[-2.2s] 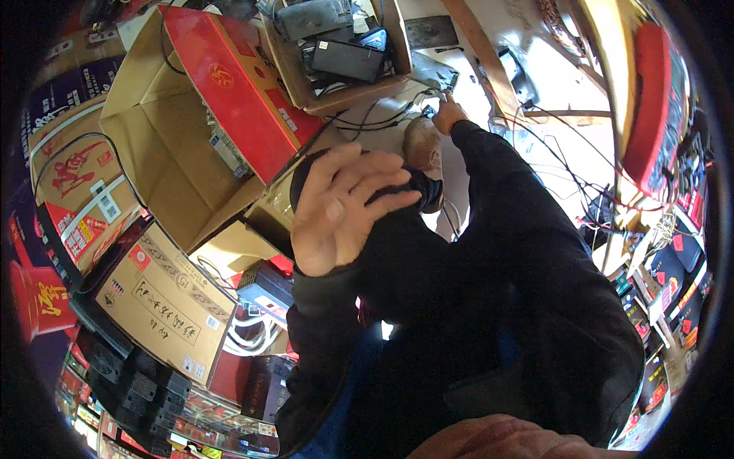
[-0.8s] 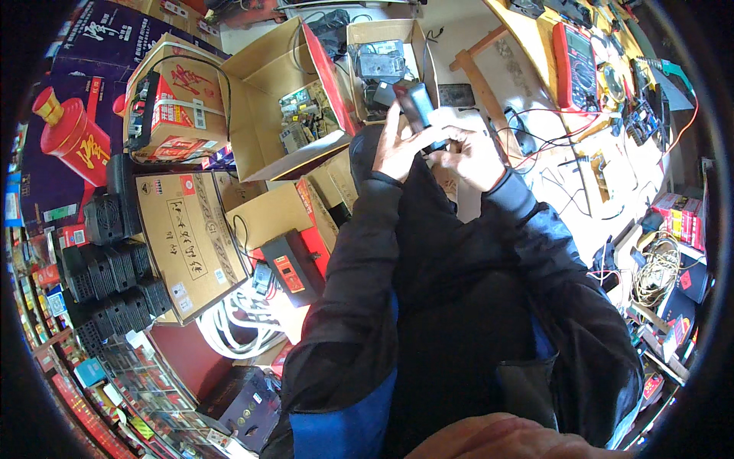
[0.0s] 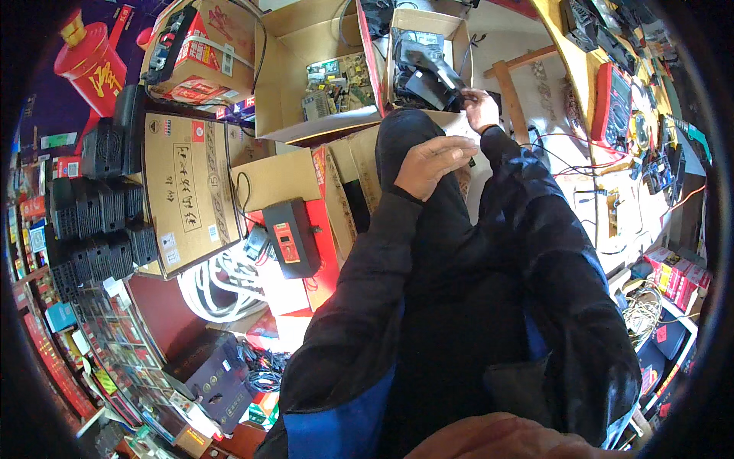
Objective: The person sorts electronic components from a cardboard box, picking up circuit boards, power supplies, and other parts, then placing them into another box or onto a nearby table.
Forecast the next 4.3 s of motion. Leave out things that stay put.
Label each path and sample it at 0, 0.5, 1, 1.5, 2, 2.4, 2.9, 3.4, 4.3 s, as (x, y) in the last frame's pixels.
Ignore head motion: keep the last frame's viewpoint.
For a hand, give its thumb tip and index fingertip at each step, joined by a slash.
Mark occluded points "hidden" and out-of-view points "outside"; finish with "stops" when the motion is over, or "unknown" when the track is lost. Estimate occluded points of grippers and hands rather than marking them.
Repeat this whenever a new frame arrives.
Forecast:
black plastic charger shell: (436, 71) (432, 94) stops
black power supply with red label: (291, 239) (291, 239) (291, 239) (291, 239) (289, 226) (319, 227) (345, 212) (297, 214) (78, 142)
left hand: (456, 151)/(467, 142) (459, 154)/(468, 142) (417, 212)/(427, 194) (355, 289)/(350, 282) (321, 236)/(277, 243) (352, 245)/(314, 246) (367, 245)/(324, 222) (316, 254)/(311, 225) (68, 162)/(83, 145)
right hand: (465, 101)/(462, 94) (478, 131)/(473, 124) (484, 93)/(476, 76) (367, 165)/(352, 154) (371, 180)/(361, 169) (364, 191)/(359, 175) (360, 209)/(347, 180) (353, 190)/(333, 179) (308, 200)/(288, 147)

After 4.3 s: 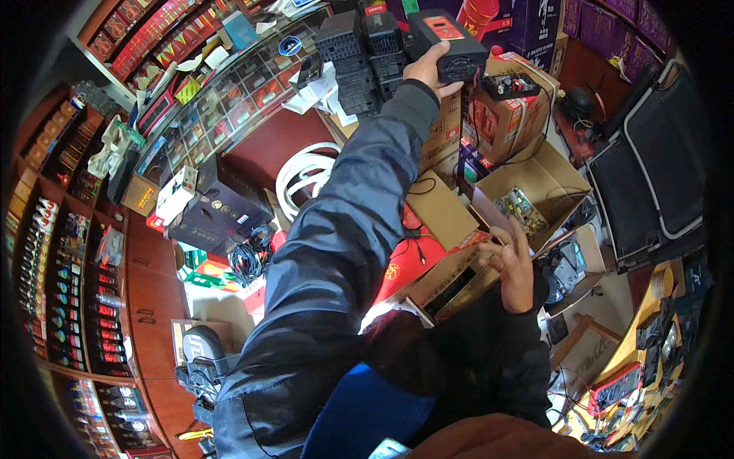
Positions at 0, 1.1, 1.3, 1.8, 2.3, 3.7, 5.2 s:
small black adapter casing: (386, 214) (386, 214) (386, 214) (386, 214) (386, 214) (386, 214) (395, 240)
black glue gun with cord: (388, 235) (388, 235) (388, 235) (388, 235) hidden (394, 233) (397, 289)
left hand: (443, 43)/(444, 48) (381, 284)/(373, 276) (385, 285)/(376, 275) (381, 227)/(373, 219) (434, 248)/(434, 239) (392, 251)/(373, 241) (389, 257)/(382, 243)
right hand: (511, 246)/(511, 218) (440, 293)/(440, 282) (436, 297)/(436, 287) (444, 283)/(439, 277) (438, 265)/(436, 257) (455, 276)/(450, 269) (449, 277)/(444, 272)

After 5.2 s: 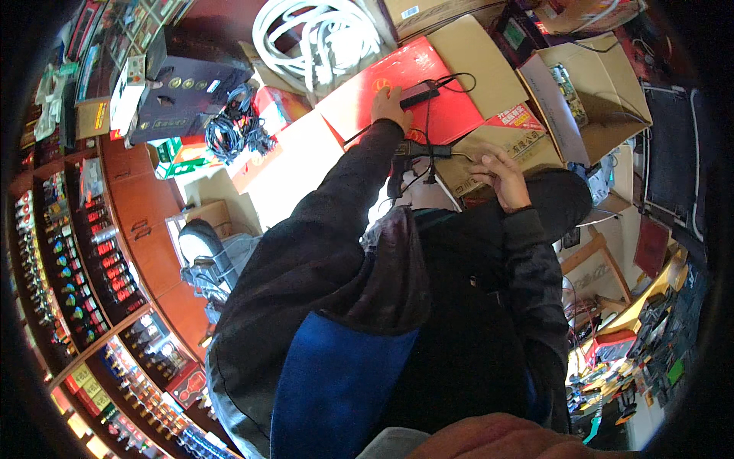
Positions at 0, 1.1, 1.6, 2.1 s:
small black adapter casing: (417, 94) (562, 143) (587, 217) (589, 207)
black glue gun with cord: (415, 153) (468, 161) (442, 154) (401, 144)
left hand: (406, 112)/(397, 95) (511, 137)/(510, 131) (462, 134)/(458, 130) (394, 167)/(367, 137)
right hand: (487, 157)/(480, 147) (548, 166)/(545, 143) (573, 219)/(568, 213) (599, 220)/(599, 211)

